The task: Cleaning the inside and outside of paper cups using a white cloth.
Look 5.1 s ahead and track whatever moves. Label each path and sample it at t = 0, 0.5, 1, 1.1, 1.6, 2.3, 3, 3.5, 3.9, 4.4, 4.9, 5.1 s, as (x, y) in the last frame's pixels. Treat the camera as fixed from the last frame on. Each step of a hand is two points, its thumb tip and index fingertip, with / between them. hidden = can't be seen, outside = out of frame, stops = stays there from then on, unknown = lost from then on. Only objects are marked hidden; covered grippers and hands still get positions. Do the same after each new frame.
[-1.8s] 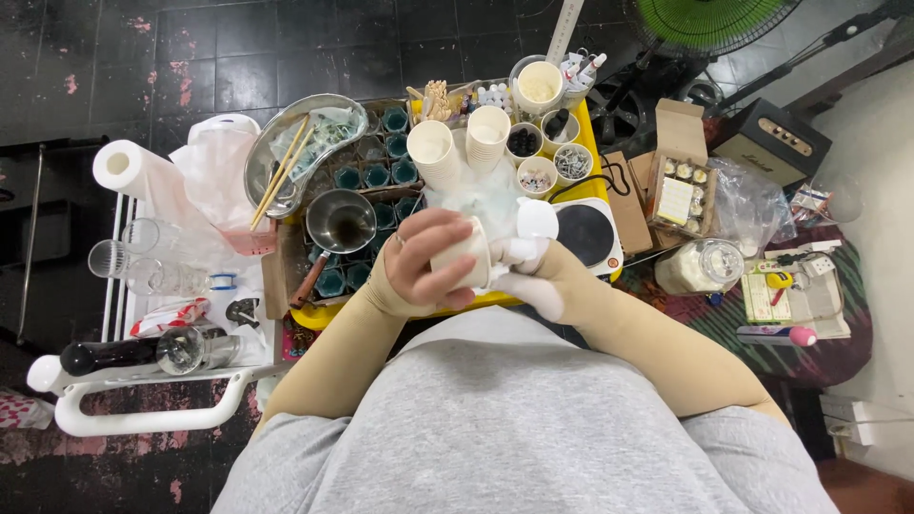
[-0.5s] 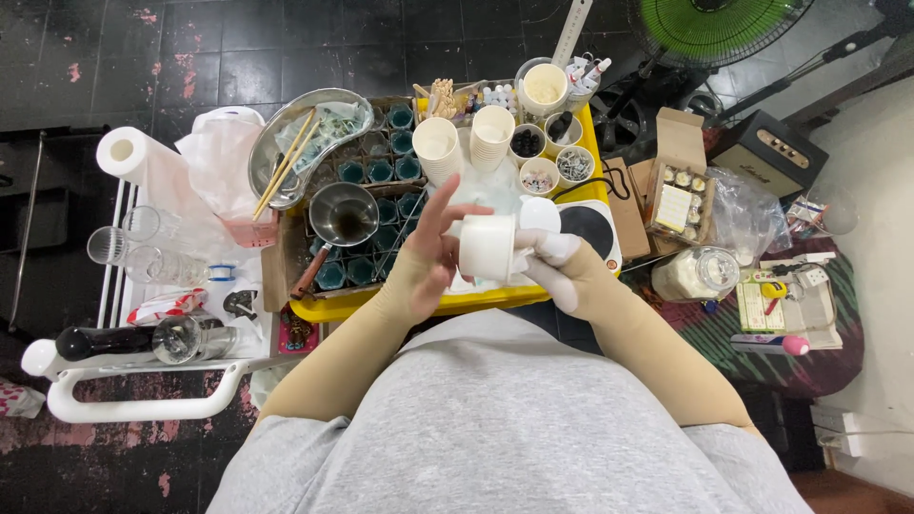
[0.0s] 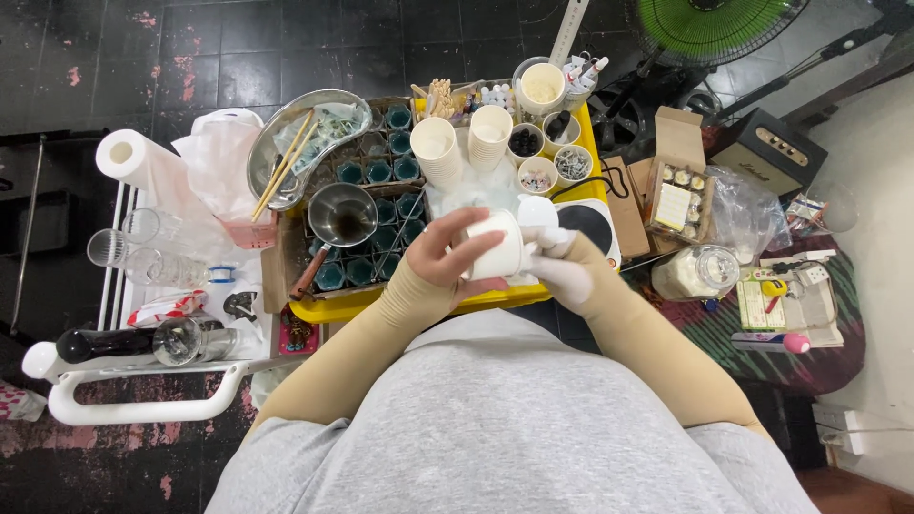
white cloth: (527, 257) (547, 212) (519, 239) (521, 244) (605, 235) (643, 229) (648, 226) (585, 222) (533, 230) (531, 246) (519, 214) (503, 249)
white paper cup: (494, 244) (484, 251) (483, 236) (483, 229) (452, 102) (445, 142) stops
white paper cup: (490, 127) (490, 127) (490, 127) (490, 127) (490, 127) (490, 127) (498, 89) (539, 230) (499, 238) (496, 235) (483, 225) (465, 197)
left hand: (503, 292)/(501, 235) (464, 235)/(491, 217) (498, 276)/(473, 207) (506, 265)/(471, 209) (460, 111)/(442, 75) (516, 155)/(521, 117) (519, 117)/(514, 113) (527, 245)/(531, 224) (467, 231)/(486, 212) (502, 270)/(501, 257) (505, 262)/(498, 230) (499, 258)/(482, 212)
right hand: (528, 266)/(506, 242) (574, 227)/(558, 193) (527, 251)/(519, 212) (537, 250)/(527, 214) (634, 249)/(633, 210) (673, 243)/(668, 202) (678, 230)/(658, 195) (616, 227)/(603, 208) (556, 258)/(542, 231) (532, 238)/(503, 210) (528, 226)/(503, 194) (522, 238)/(489, 217)

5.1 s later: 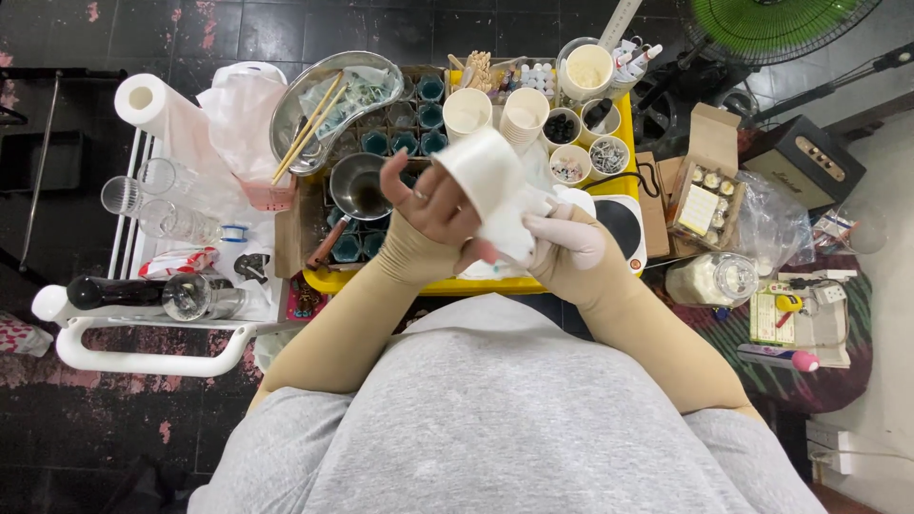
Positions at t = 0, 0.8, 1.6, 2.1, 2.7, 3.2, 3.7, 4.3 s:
white cloth: (514, 228) (501, 220) (500, 225) (506, 237) hidden hidden (574, 263) (547, 267)
white paper cup: (481, 170) (483, 203) (474, 224) (472, 230) (483, 240) (513, 263) (535, 262) (515, 252)
left hand: (509, 237)/(497, 187) (455, 194)/(467, 191) (462, 186)/(488, 188) (480, 237)/(469, 179) (476, 258)/(486, 191) (503, 337)/(503, 243) (528, 294)/(547, 261) (527, 303)/(524, 196)
right hand: (535, 218)/(502, 194) (526, 249)/(489, 237) (507, 255)/(486, 235) (509, 266)/(474, 256) (522, 268)/(478, 265) (544, 288)/(510, 265) (561, 290)/(540, 269) (545, 290)/(517, 283)

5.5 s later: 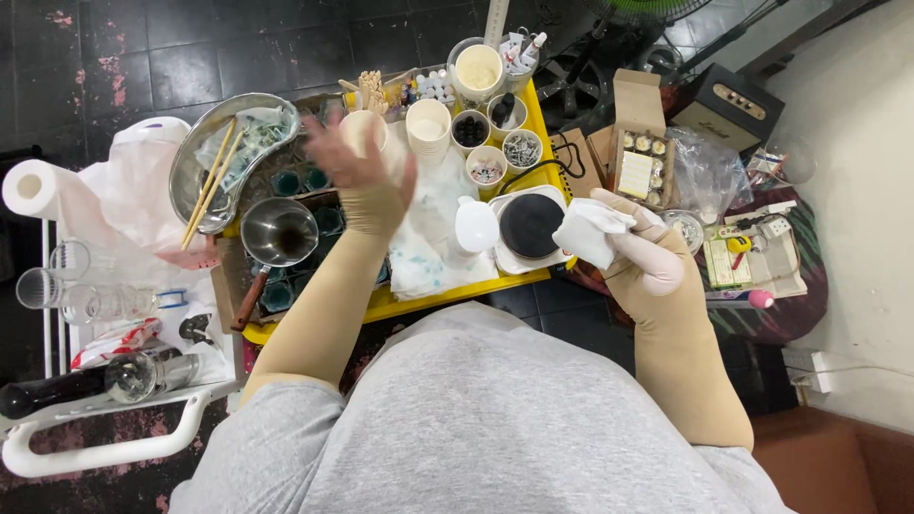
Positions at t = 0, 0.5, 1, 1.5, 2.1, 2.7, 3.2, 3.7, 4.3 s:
white cloth: (588, 231) (589, 239) (592, 222) (484, 214) (515, 192) (515, 281) (484, 216) (466, 276) (578, 242)
white paper cup: (427, 123) (428, 117) (428, 82) (452, 246) (487, 234) (481, 232) (453, 227) (445, 251) (384, 194)
left hand: (406, 150)/(358, 112) (436, 141)/(437, 143) (444, 102)/(430, 96) (458, 244)/(478, 230) (480, 264)/(476, 254) (471, 324)/(478, 264) (468, 269)/(467, 256) (438, 246)/(460, 239) (400, 198)/(383, 198)
right hand: (618, 233)/(602, 195) (614, 242)/(596, 204) (612, 225)/(601, 185) (512, 257)/(486, 238) (506, 231)/(501, 177) (529, 250)/(495, 239) (511, 225)/(488, 182) (505, 346)/(476, 320) (609, 255)/(602, 228)

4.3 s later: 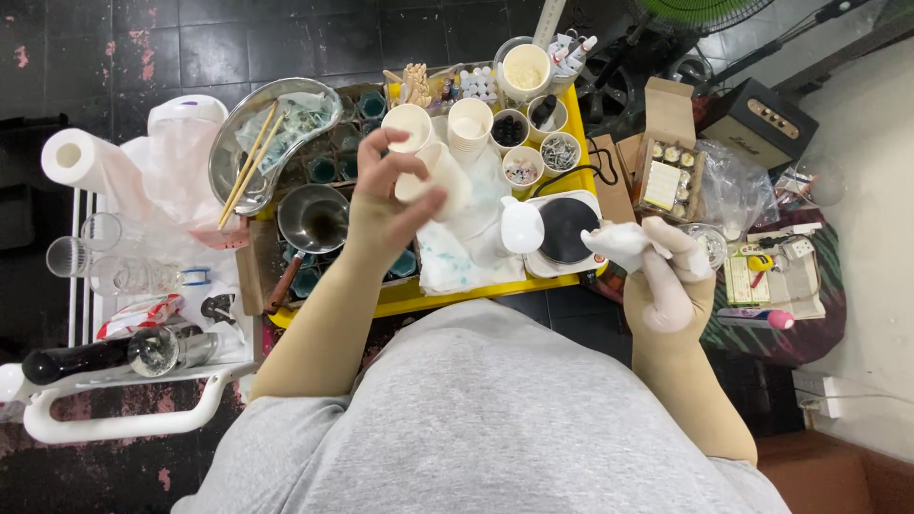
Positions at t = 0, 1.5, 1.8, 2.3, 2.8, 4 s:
white cloth: (617, 244) (527, 222) (522, 230) (514, 241) (536, 217) (599, 230)
white paper cup: (433, 181) (481, 251) (489, 258) (471, 252) (459, 239) (398, 95)
left hand: (440, 188)/(424, 187) (462, 264)/(478, 173) (509, 294)/(491, 214) (493, 280)/(488, 198) (494, 284)/(472, 217) (406, 115)/(359, 72)
right hand: (647, 259)/(645, 232) (511, 264)/(481, 255) (515, 271)/(491, 246) (509, 274)/(490, 268) (571, 228)/(547, 197) (629, 239)/(619, 192)

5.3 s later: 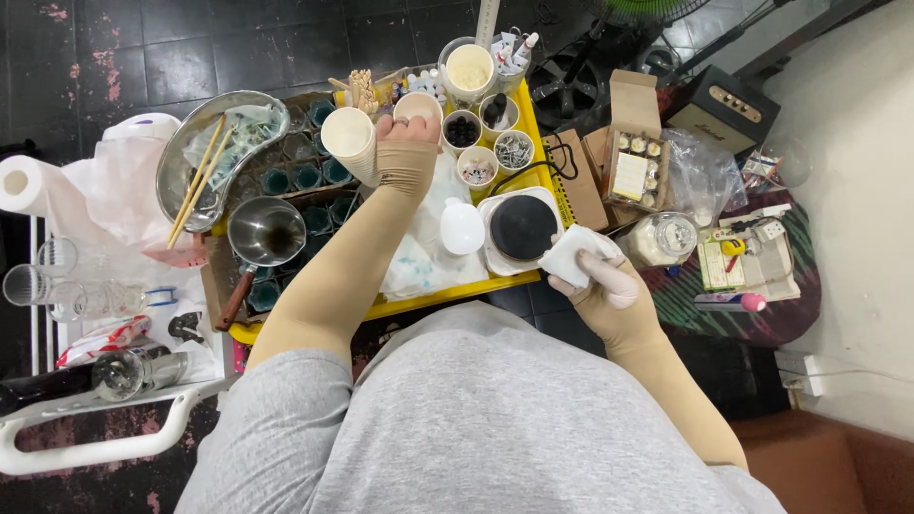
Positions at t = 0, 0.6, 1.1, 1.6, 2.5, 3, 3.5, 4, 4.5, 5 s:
white cloth: (571, 254) (543, 232) (450, 282) (471, 236) (390, 264) (409, 287) (468, 241) (431, 253) (393, 276) (432, 289)
white paper cup: (417, 111) (400, 238) (421, 287) (407, 279) (398, 247) (394, 229) (359, 241) (390, 252) (389, 270) (396, 271)
left hand: (434, 151)/(427, 133) (420, 248)/(412, 231) (419, 287)/(446, 254) (412, 304)/(419, 276) (377, 259)/(413, 231) (339, 219)/(402, 201) (309, 198)/(362, 202) (377, 239)/(356, 169) (378, 220)/(412, 233) (389, 264)/(391, 230)
right hand: (585, 252)/(572, 228) (556, 244)/(537, 216) (480, 302)/(450, 293) (467, 258)/(436, 229) (418, 280)/(383, 254) (429, 315)/(405, 309) (485, 245)/(470, 226) (450, 259)/(433, 231) (416, 301)/(391, 288) (420, 299)/(402, 288)

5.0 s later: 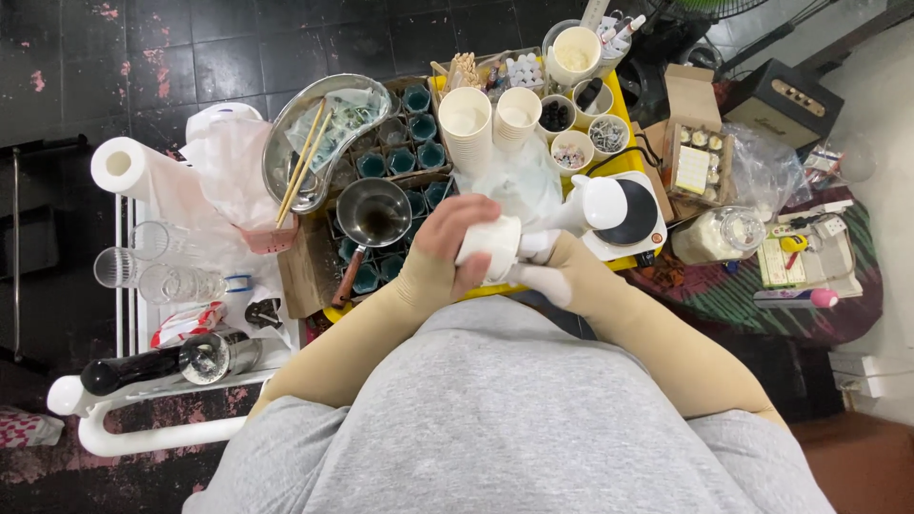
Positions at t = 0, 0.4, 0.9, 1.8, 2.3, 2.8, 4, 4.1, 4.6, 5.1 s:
white cloth: (517, 267) hidden hidden (525, 255) (606, 224) (614, 242) (589, 186) (545, 200) (557, 193) (530, 230)
white paper cup: (488, 247) (495, 223) (506, 257) (469, 245) (391, 101) (401, 120) stops
white paper cup: (518, 110) (518, 110) (518, 110) (518, 110) (518, 110) (518, 110) (527, 194) (523, 210) (516, 196) (508, 226)
left hand: (485, 239)/(488, 206) (467, 214)/(489, 174) (508, 302)/(512, 231) (489, 255)/(488, 249) (422, 118)/(385, 94) (474, 174)/(483, 136) (511, 193)/(527, 176) (510, 207)/(532, 190) (498, 227)/(499, 200) (505, 238)/(528, 226)
right hand: (505, 276)/(486, 265) (517, 256)/(484, 243) (532, 258)/(512, 242) (550, 250)/(518, 231) (638, 210)/(606, 183) (629, 232)/(609, 215) (612, 219)/(589, 195) (573, 238)/(543, 217) (564, 197)/(539, 165) (562, 211)/(540, 189)

